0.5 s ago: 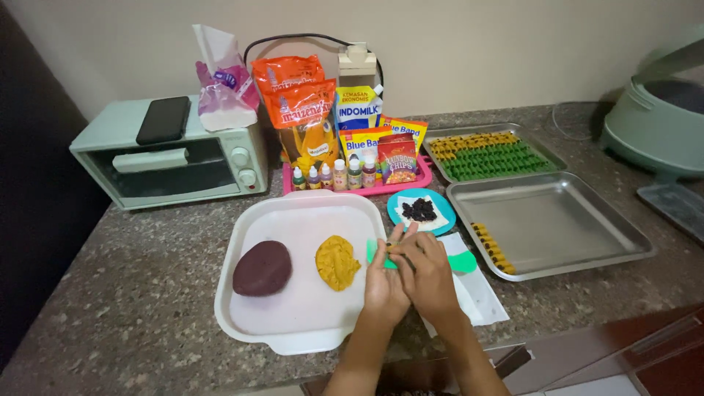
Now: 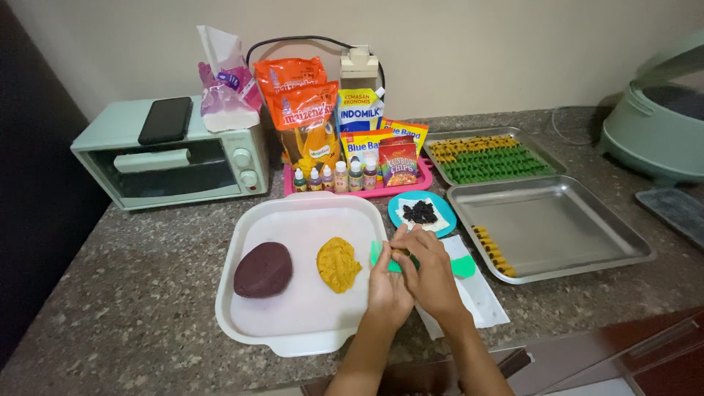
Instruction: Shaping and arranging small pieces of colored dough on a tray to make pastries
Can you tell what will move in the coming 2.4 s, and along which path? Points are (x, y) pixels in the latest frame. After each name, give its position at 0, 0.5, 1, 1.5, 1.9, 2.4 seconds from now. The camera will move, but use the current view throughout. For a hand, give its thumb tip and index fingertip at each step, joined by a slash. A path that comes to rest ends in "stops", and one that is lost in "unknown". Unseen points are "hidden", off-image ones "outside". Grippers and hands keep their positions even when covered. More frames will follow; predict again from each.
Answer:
green plastic comb: (424, 260) (445, 250) (456, 204) stops
small yellow and brown dough piece: (397, 252) (422, 237) (491, 204) (476, 216) (473, 222) (471, 222)
left hand: (381, 232)/(403, 223) (405, 227)/(430, 215) (411, 194)/(431, 181) (409, 193)/(426, 178) stops
right hand: (394, 253)/(390, 246) (429, 243)/(424, 230) (493, 210)/(493, 199) (482, 217)/(476, 212) (479, 221)/(472, 216) (482, 218)/(469, 216)

